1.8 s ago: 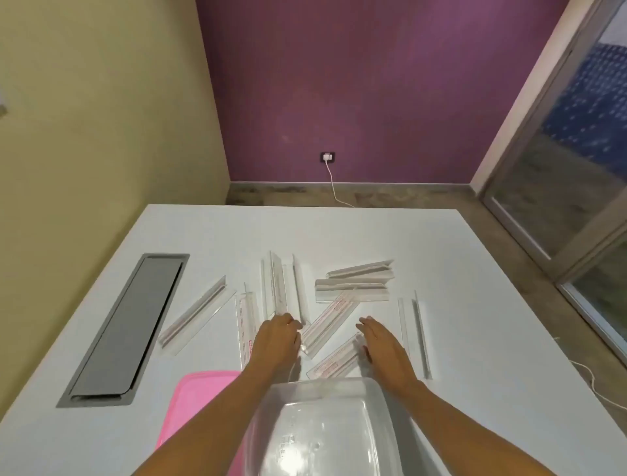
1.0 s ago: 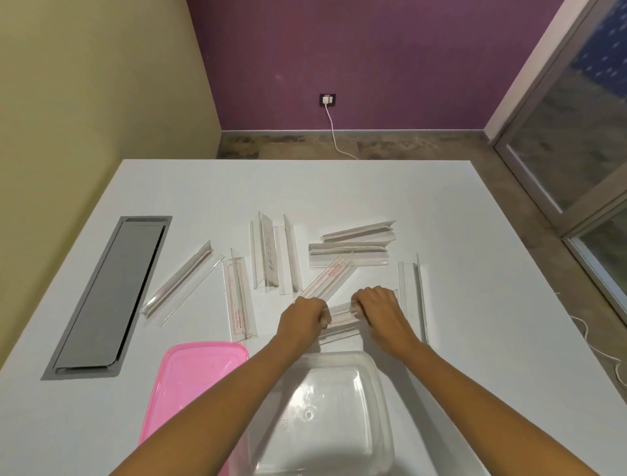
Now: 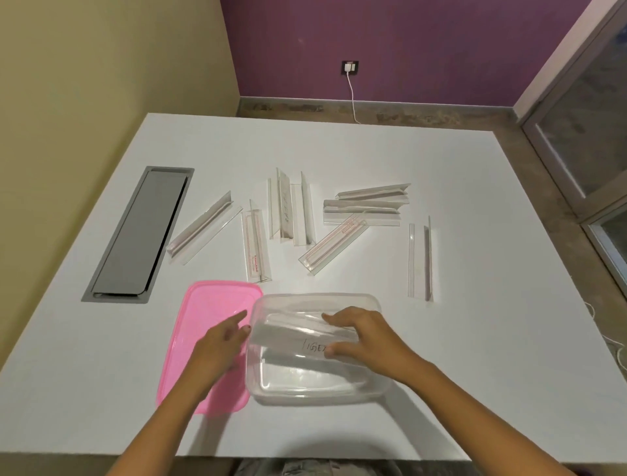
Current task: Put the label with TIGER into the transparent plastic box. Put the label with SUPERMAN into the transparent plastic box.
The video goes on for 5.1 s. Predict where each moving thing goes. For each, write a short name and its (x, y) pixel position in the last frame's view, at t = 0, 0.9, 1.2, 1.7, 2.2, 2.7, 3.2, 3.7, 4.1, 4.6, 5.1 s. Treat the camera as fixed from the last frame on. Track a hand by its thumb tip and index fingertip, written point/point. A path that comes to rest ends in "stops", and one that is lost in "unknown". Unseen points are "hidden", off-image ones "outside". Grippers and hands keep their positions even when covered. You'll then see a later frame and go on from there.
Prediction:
clear label holder marked TIGER: (312, 338) (306, 372) (312, 378) (312, 378) (312, 378) (312, 378) (312, 378) hidden hidden hidden hidden
clear label holder marked SUPERMAN: (333, 244) (333, 244) (333, 244) (337, 248) (359, 244) (328, 277) (301, 331) (309, 373) (309, 375) (315, 387) (315, 387)
left hand: (250, 326)/(247, 307) (247, 359)/(245, 319) (249, 356)/(244, 319) (250, 355)/(245, 317) (286, 306)/(275, 274) (289, 282)/(290, 296) (238, 309)/(247, 317) (251, 345)/(247, 327) (252, 346)/(248, 328) (251, 346)/(250, 329) (260, 347)/(249, 318)
right hand: (323, 350)/(324, 314) (315, 368)/(311, 345) (338, 263)/(327, 255) (337, 259)/(331, 257) (356, 242)/(333, 235) (306, 302)/(303, 258) (316, 348)/(306, 301) (317, 388)/(307, 353) (309, 385)/(304, 349) (420, 276)/(440, 268) (444, 292)/(442, 287)

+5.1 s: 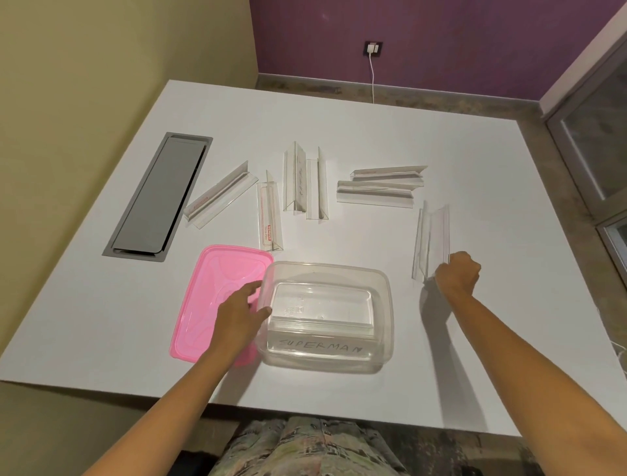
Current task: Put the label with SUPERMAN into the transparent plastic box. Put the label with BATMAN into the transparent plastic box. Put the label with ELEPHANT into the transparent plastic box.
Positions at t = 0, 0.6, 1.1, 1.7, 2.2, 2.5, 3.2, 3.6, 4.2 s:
clear label holder marked BUTTER: (432, 242) (340, 234) (325, 264) (317, 324) (315, 336) (313, 332) (319, 337) stops
clear label holder marked ELEPHANT: (269, 214) (269, 214) (269, 214) (269, 214) (269, 214) (269, 214) (266, 209) (270, 211) (274, 202)
left hand: (271, 307)/(261, 280) (336, 224)/(338, 235) (325, 260)/(325, 277) (258, 286)/(252, 278) (263, 298)/(262, 285) (265, 296)/(261, 283) (264, 298)/(261, 283) (265, 283)/(257, 270) (283, 207)/(290, 210)
right hand: (452, 272)/(451, 267) (399, 265)/(401, 252) (342, 293)/(359, 239) (331, 344)/(325, 302) (329, 352)/(321, 315) (310, 340)/(311, 310) (273, 239)/(278, 238) (302, 223)/(301, 224) (301, 260)/(291, 258)

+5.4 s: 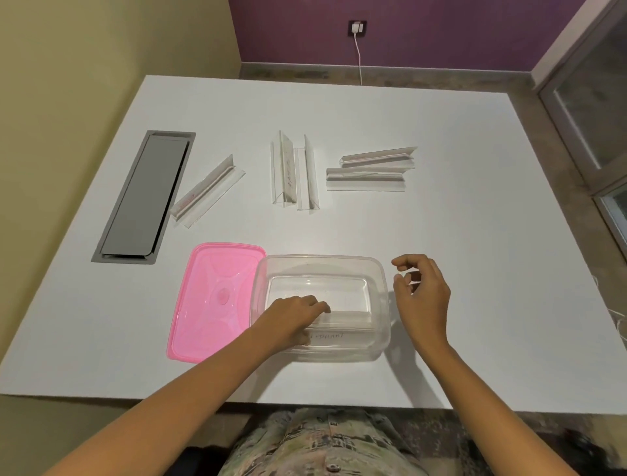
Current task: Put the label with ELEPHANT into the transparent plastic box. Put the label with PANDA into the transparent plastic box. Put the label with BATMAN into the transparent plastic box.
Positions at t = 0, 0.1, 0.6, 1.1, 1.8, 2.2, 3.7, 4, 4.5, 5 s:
clear label holder marked PANDA: (307, 174) (307, 174) (307, 174) (304, 170) (309, 168) (284, 196) (315, 328) (314, 329) (319, 327) (319, 327)
left hand: (306, 333)/(326, 306) (307, 335)/(325, 306) (280, 263)/(274, 241) (264, 253)/(271, 253) (285, 207)/(283, 198) (273, 179)/(282, 198) (257, 283)/(253, 265) (257, 283)/(254, 270) (262, 261)/(262, 255) (261, 262)/(264, 262)
right hand: (402, 278)/(395, 263) (400, 276)/(393, 263) (352, 222)/(343, 215) (307, 194)/(316, 190) (343, 190)/(339, 189) (349, 224)/(342, 208) (337, 340)/(330, 305) (329, 324)/(327, 301) (301, 202)/(302, 198) (277, 196)/(295, 188)

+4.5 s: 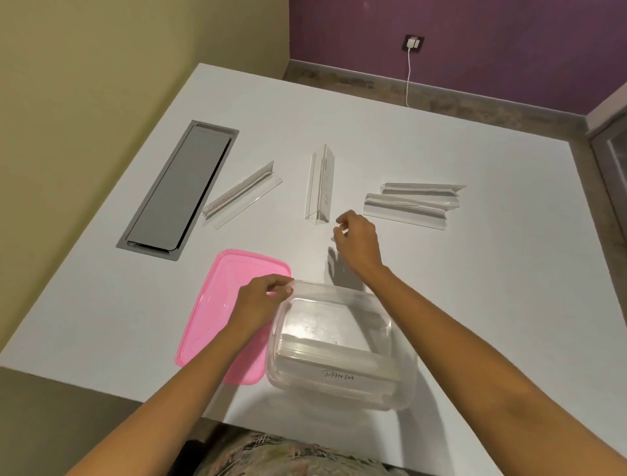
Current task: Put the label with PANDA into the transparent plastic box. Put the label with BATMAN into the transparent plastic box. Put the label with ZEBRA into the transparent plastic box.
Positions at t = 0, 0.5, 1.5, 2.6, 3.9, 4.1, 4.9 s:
clear label holder marked BATMAN: (319, 184) (319, 182) (318, 207) (333, 224) (335, 326) stops
clear label holder marked ZEBRA: (405, 211) (405, 211) (405, 211) (405, 211) (405, 211) (405, 211) (397, 227)
left hand: (290, 287)/(290, 278) (288, 286)/(291, 285) (292, 283)/(293, 281) (318, 255)/(313, 214) (292, 283)/(299, 275) (292, 282)/(299, 274) (293, 281)/(305, 276)
right hand: (339, 229)/(341, 224) (312, 213)/(331, 207) (332, 239)/(353, 226) (355, 245)/(376, 214) (353, 340)/(353, 314) (350, 326)/(350, 309) (412, 230)/(413, 221)

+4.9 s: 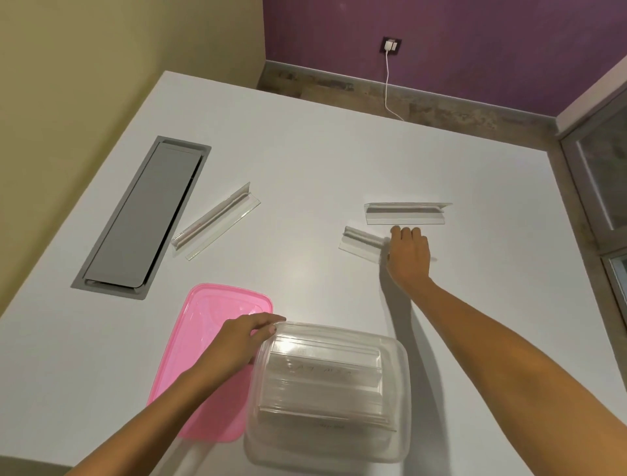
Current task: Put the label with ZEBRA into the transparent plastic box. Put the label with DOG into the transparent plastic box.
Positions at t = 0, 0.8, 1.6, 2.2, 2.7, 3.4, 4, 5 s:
clear label holder marked ZEBRA: (383, 249) (362, 277) (344, 344) (328, 364) (325, 366) (327, 371) stops
clear label holder marked DOG: (406, 213) (406, 213) (406, 213) (406, 213) (406, 213) (406, 213) (408, 215) (388, 256)
left hand: (274, 324)/(287, 316) (319, 265)/(324, 274) (261, 298)/(266, 299) (272, 331)/(275, 317) (271, 331)/(276, 317) (311, 321)/(315, 320) (307, 320)/(313, 319) (336, 267)/(337, 299)
right hand: (399, 254)/(399, 244) (386, 279)/(373, 240) (364, 384)/(368, 334) (350, 390)/(348, 345) (360, 375)/(348, 349) (401, 255)/(397, 239) (400, 225)/(393, 210) (354, 266)/(353, 266)

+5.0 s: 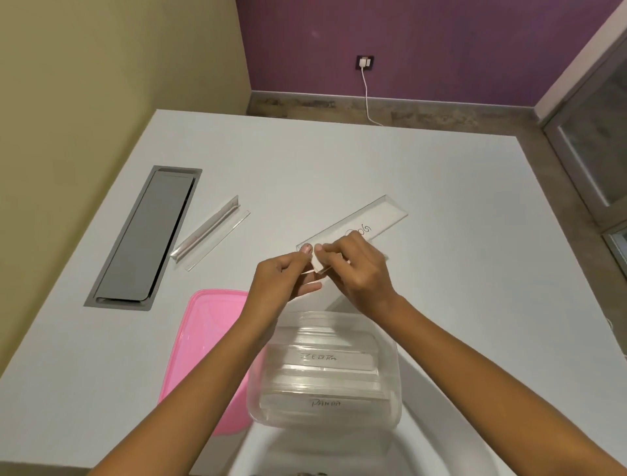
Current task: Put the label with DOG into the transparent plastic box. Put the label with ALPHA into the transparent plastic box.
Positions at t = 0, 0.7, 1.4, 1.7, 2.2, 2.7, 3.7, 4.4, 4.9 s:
clear label holder marked DOG: (355, 236) (326, 299) (324, 355) stops
clear label holder marked ALPHA: (210, 233) (210, 233) (210, 233) (210, 233) (210, 233) (212, 231) (273, 242) (308, 285) (321, 330)
left hand: (308, 248)/(312, 275) (274, 279)/(287, 286) (262, 330)/(263, 308) (260, 338)/(262, 308) (245, 319)/(246, 305) (177, 266)/(183, 250) (209, 259)/(225, 238) (236, 275)/(263, 257) (256, 309)/(267, 298)
right hand: (326, 247)/(325, 247) (333, 313)/(326, 265) (332, 369)/(325, 335) (330, 360)/(321, 331) (340, 315)/(333, 309) (322, 312)/(322, 309) (301, 226)/(302, 206) (296, 306)/(299, 296) (322, 361)/(325, 319)

